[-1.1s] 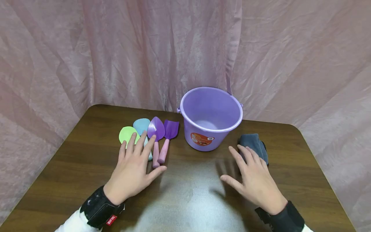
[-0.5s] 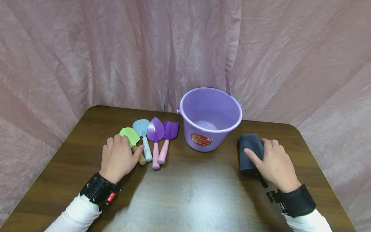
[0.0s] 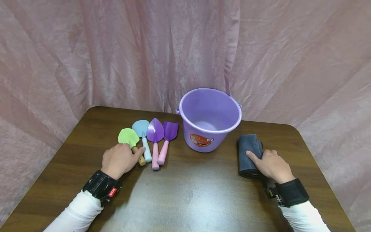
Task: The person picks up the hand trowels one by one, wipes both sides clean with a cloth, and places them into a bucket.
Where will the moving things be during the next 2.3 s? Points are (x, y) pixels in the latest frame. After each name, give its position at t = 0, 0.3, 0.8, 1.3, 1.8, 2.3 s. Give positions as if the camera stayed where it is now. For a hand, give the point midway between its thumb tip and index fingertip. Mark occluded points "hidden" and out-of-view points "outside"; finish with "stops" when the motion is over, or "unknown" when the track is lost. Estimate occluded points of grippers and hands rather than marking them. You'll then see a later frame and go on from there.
green trowel with wooden handle: (133, 145) (133, 145) (129, 145) (125, 145) (120, 140) (125, 135)
gray and pink cloth: (250, 155) (244, 155) (239, 155) (238, 156) (242, 154) (246, 153)
left hand: (136, 155) (134, 156) (129, 159) (121, 155) (114, 150) (116, 145)
right hand: (255, 153) (246, 154) (241, 154) (240, 153) (246, 149) (247, 148)

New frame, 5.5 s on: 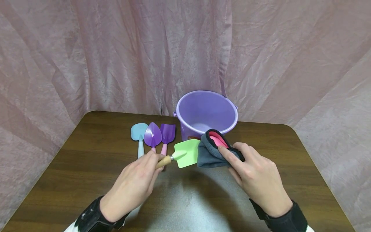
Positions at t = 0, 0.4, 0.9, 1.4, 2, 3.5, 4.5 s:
gray and pink cloth: (217, 150) (207, 156) (199, 161) (205, 158) (217, 153) (201, 165) (210, 161)
right hand: (224, 153) (215, 156) (208, 161) (212, 159) (223, 154) (208, 164) (214, 160)

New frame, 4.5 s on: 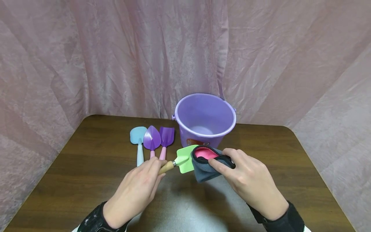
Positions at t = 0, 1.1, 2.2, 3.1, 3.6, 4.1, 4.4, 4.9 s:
green trowel with wooden handle: (179, 162) (178, 161) (178, 160) (178, 160) (179, 162) (183, 168) stops
gray and pink cloth: (209, 163) (216, 160) (196, 169) (217, 157) (221, 154) (217, 157) (209, 162) (199, 164)
left hand: (164, 171) (164, 170) (166, 168) (164, 169) (165, 171) (170, 175) stops
right hand: (213, 162) (220, 159) (204, 169) (225, 157) (228, 156) (220, 157) (214, 160) (207, 164)

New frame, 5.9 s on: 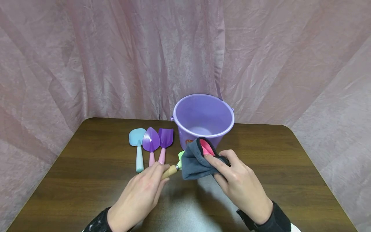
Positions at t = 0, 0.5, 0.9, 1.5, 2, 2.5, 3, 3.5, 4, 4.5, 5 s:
green trowel with wooden handle: (181, 165) (179, 163) (178, 160) (174, 155) (170, 153) (173, 158) (178, 170) (180, 173) (179, 170) stops
gray and pink cloth: (201, 160) (209, 156) (218, 152) (218, 148) (207, 156) (199, 164) (195, 171) (196, 170) (206, 160) (217, 152) (223, 148)
left hand: (168, 173) (166, 172) (163, 170) (160, 166) (157, 165) (162, 170) (164, 179) (167, 183) (161, 182) stops
right hand: (210, 162) (219, 159) (227, 156) (226, 154) (218, 161) (211, 168) (205, 170) (205, 167) (217, 160) (226, 155) (230, 151)

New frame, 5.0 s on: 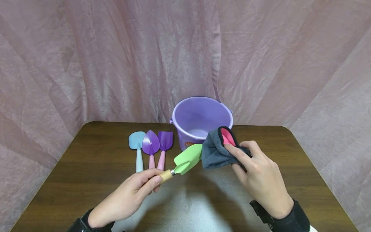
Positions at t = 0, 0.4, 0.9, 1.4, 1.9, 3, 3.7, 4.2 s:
gray and pink cloth: (221, 150) (215, 153) (205, 163) (198, 169) (207, 163) (219, 149) (206, 159) (198, 167)
left hand: (159, 183) (161, 182) (162, 183) (167, 180) (163, 178) (161, 173) (163, 174) (163, 175)
right hand: (229, 153) (225, 157) (214, 164) (205, 166) (215, 158) (229, 152) (217, 162) (207, 168)

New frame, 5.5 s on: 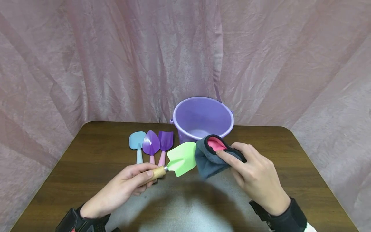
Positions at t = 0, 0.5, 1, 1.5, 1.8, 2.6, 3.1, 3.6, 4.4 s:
green trowel with wooden handle: (171, 166) (170, 166) (170, 164) (172, 164) (173, 165) (173, 169) (171, 169) (171, 171) (177, 176)
gray and pink cloth: (214, 156) (219, 152) (215, 157) (204, 169) (198, 175) (201, 174) (210, 166) (215, 161) (211, 162)
left hand: (157, 172) (156, 173) (155, 173) (156, 174) (157, 175) (158, 174) (157, 175) (157, 176) (164, 181)
right hand: (224, 155) (228, 152) (222, 156) (210, 166) (203, 172) (208, 170) (218, 163) (222, 160) (221, 161)

